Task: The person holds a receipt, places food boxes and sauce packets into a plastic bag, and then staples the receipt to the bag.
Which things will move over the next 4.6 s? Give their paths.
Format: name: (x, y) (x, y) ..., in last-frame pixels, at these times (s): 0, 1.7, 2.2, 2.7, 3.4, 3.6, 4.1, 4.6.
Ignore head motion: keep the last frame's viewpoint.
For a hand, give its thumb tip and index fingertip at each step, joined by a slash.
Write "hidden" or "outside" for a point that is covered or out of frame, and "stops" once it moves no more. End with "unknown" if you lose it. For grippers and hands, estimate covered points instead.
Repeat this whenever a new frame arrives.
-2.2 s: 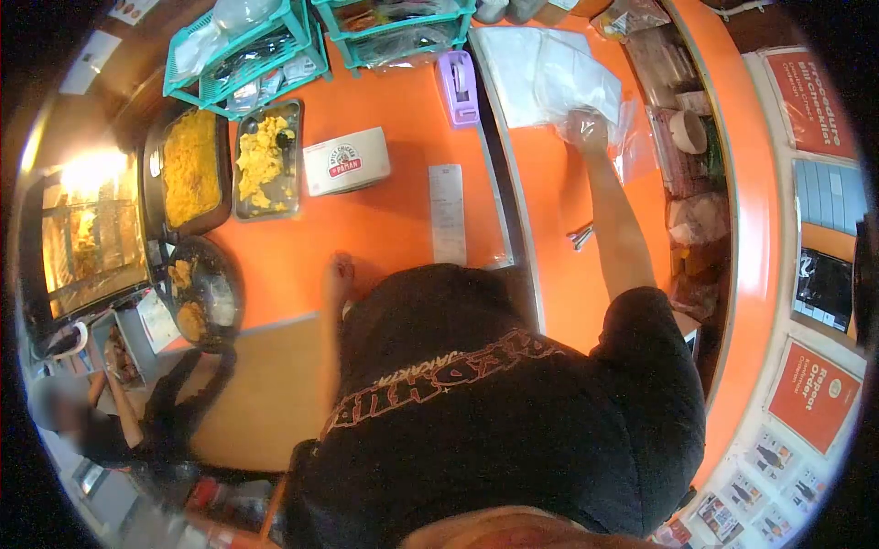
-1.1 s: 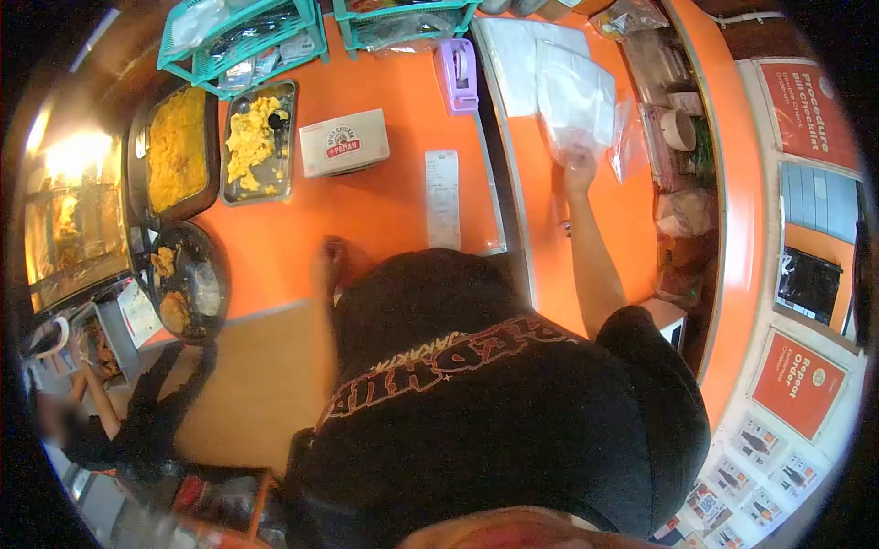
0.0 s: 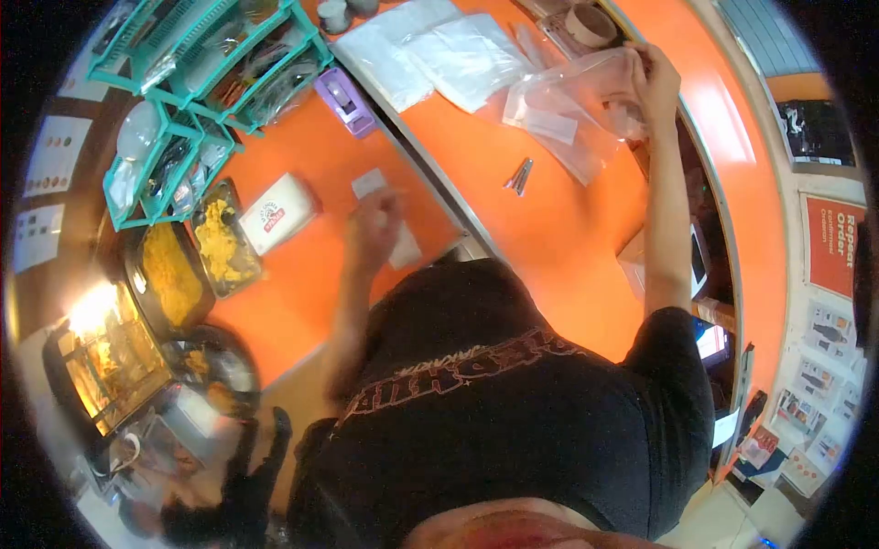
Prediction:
clear plastic carrier bag: (574, 113) (265, 326) (256, 328) (310, 360) (276, 329) (265, 350) (277, 347) (266, 355)
left hand: (399, 202)/(396, 192) (267, 358)/(270, 333) (259, 344)/(258, 342) (278, 366)/(284, 364) (253, 361)/(254, 373) (274, 353)/(264, 337) (289, 346)/(270, 323) (263, 372)/(198, 371)
right hand: (633, 50)/(631, 42) (432, 63)/(434, 44) (273, 207)/(281, 220) (251, 353)/(248, 346) (288, 343)/(277, 336) (287, 343)/(264, 334) (284, 345)/(281, 334) (286, 332)/(276, 318)

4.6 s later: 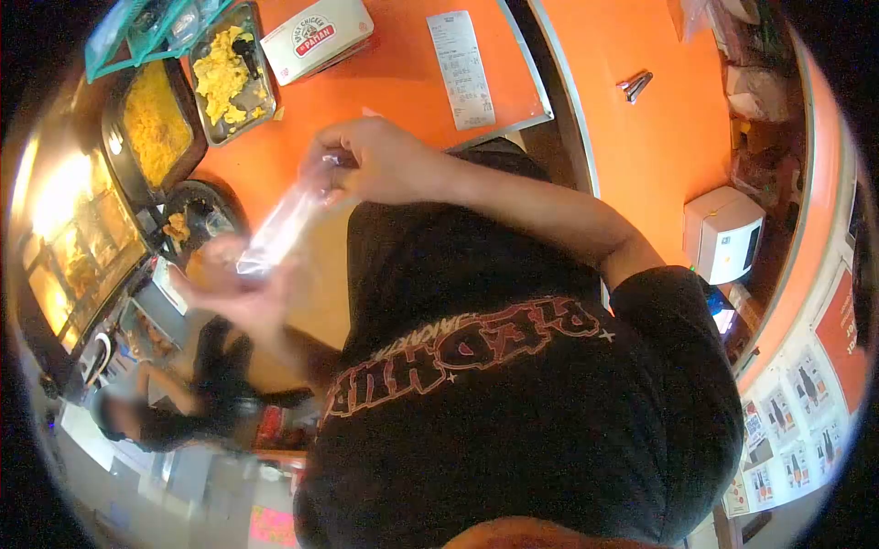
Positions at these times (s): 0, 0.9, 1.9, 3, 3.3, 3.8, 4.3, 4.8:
clear plastic carrier bag: (286, 224) (279, 185) hidden (316, 153) (328, 168) (347, 144) (321, 134) (249, 129)
left hand: (277, 252)/(171, 260) (254, 234)/(248, 198) unknown
right hand: (323, 188)/(309, 165) (322, 159)/(303, 114) unknown

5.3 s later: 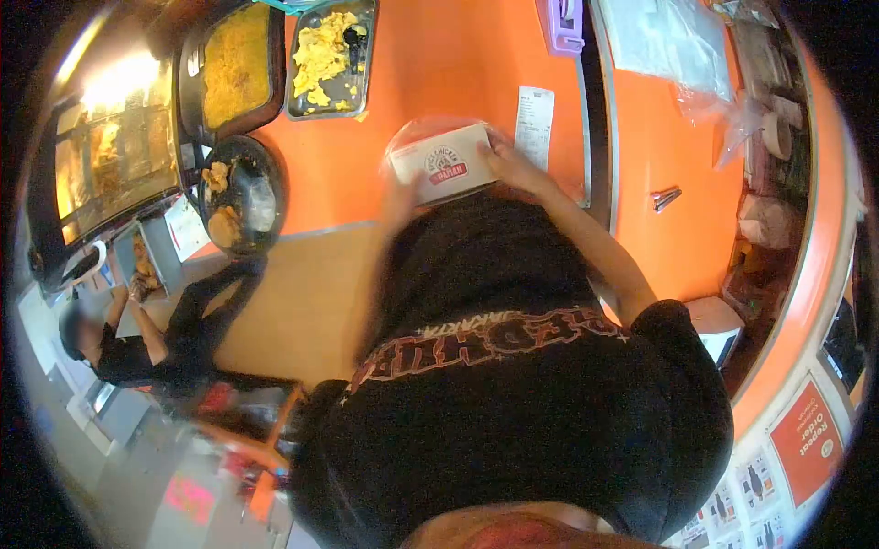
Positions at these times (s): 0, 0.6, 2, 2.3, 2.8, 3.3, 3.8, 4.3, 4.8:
clear plastic carrier bag: (437, 132) (439, 141) (429, 150) (425, 147) (427, 135) (414, 137) (411, 149) (434, 146) (445, 149)
white food boxes with red logo: (444, 165) (442, 167) (432, 135) (444, 144) (434, 133) (433, 131) (437, 146) stops
left hand: (408, 168)/(408, 163) (388, 164)/(382, 169) (377, 167)/(360, 162) (371, 168)/(359, 169) (379, 160)/(369, 160) (355, 169)/(347, 167) (309, 171)/(293, 165) outside unknown
right hand: (481, 140)/(480, 125) (496, 138)/(503, 136) (497, 130)/(498, 122) (490, 147)/(491, 132) (443, 161)/(424, 143) (438, 159)/(423, 136) (498, 124)/(488, 95) (502, 130)/(494, 84) (553, 71)/(547, 30)

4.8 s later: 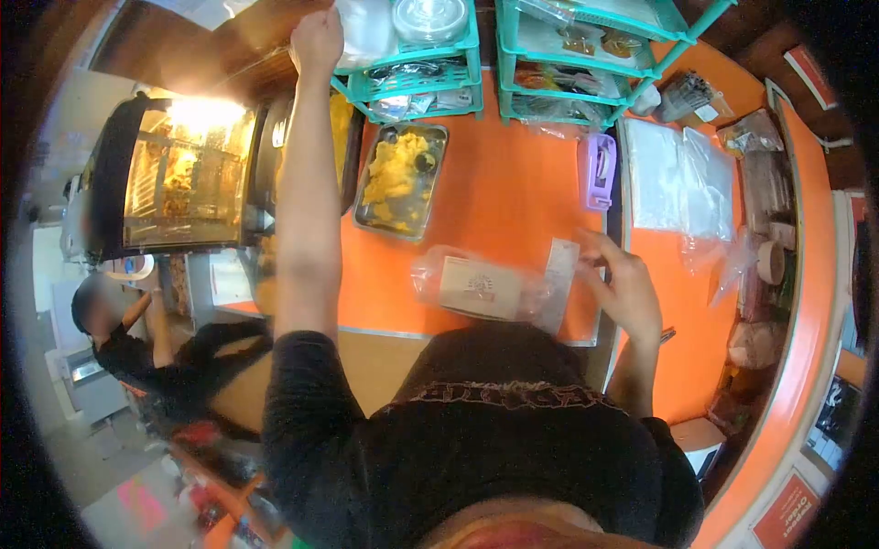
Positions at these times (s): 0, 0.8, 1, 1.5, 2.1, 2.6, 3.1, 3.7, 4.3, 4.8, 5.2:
clear disposable plastic glove: (354, 30) (480, 247) (494, 247) (381, 259) (382, 265) (393, 263) (389, 294) (323, 292) (471, 254) hidden hidden
clear disposable plastic glove: hidden hidden hidden (521, 245) (510, 280) (485, 279) (468, 221) (401, 119) hidden hidden hidden
left hand: (333, 9)/(330, 17) (405, 253)/(418, 241) (472, 275)/(467, 255) (353, 274)/(349, 259) (359, 290)/(363, 266) (370, 292)/(382, 273) (350, 286)/(360, 265) (339, 306)/(327, 294) (498, 286)/(493, 273) (477, 336)/(492, 330) (481, 266)/(482, 254)
right hand: (581, 270)/(584, 234) (505, 239)/(513, 222) (494, 256)/(498, 241) (540, 243)/(545, 223) (492, 280)/(489, 265) (465, 289)/(466, 269) (450, 205)/(439, 199) (388, 136)/(400, 85) (536, 278)/(524, 271) (475, 332)/(477, 270) (510, 269)/(513, 221)

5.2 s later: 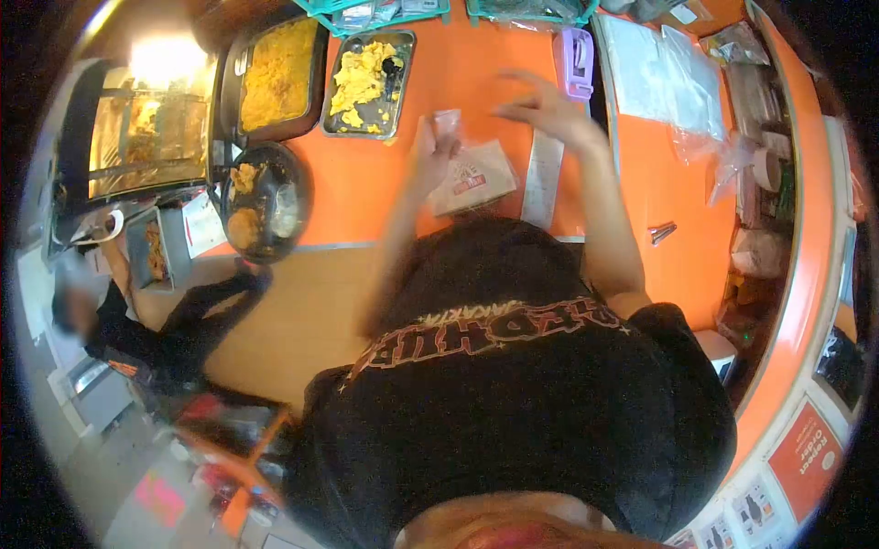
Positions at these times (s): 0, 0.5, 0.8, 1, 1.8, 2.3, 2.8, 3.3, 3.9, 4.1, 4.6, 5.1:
clear plastic carrier bag: (464, 172) (456, 143) (458, 141) (468, 156) (497, 153) (480, 167) (519, 155) (474, 162) (482, 155) stops
white food boxes with red logo: (470, 178) (452, 151) (453, 146) (443, 176) (512, 149) (485, 171) (529, 159) (479, 169) stops
left hand: (457, 139)/(458, 126) (466, 151)/(468, 119) (393, 134)/(389, 114) (394, 160)/(398, 145) (556, 21)/(561, 14) outside (633, 36)/(628, 39) (455, 167)/(454, 161) (485, 168)/(477, 164) (468, 163)/(463, 160) (473, 155)/(473, 152) (466, 152)/(468, 150)
right hand: (489, 128)/(487, 82) (439, 184)/(444, 161) (450, 132)/(448, 138) (457, 131)/(461, 150) (493, 167)/(484, 154) (494, 191)/(487, 190) (541, 151)/(550, 139) (476, 152)/(474, 146) (488, 153)/(493, 146) (488, 152)/(487, 142) (488, 146)/(488, 157) (492, 163)/(485, 154)

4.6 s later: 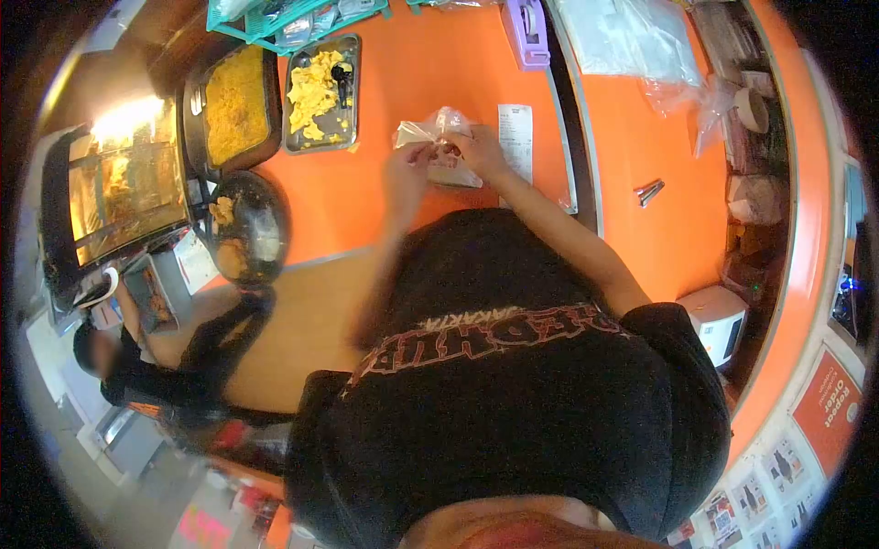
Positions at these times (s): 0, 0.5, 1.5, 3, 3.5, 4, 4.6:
clear plastic carrier bag: (438, 143) (440, 148) (451, 146) (450, 166) (437, 153) (451, 166) (525, 204)
paper receipt: (515, 148) (515, 148) (502, 128) (413, 171) (387, 171) (407, 168) (476, 197)
left hand: (429, 148)/(430, 145) (422, 146)/(425, 144) (430, 121)/(427, 111) (396, 176)/(397, 175) (370, 168)/(372, 168) (389, 168)/(385, 170) (517, 160)/(518, 148)
right hand: (444, 136)/(448, 146) (450, 153)/(442, 144) (501, 118)/(503, 104) (421, 157)/(430, 141) (430, 135)/(435, 132) (420, 146)/(430, 140) (504, 197)/(514, 192)

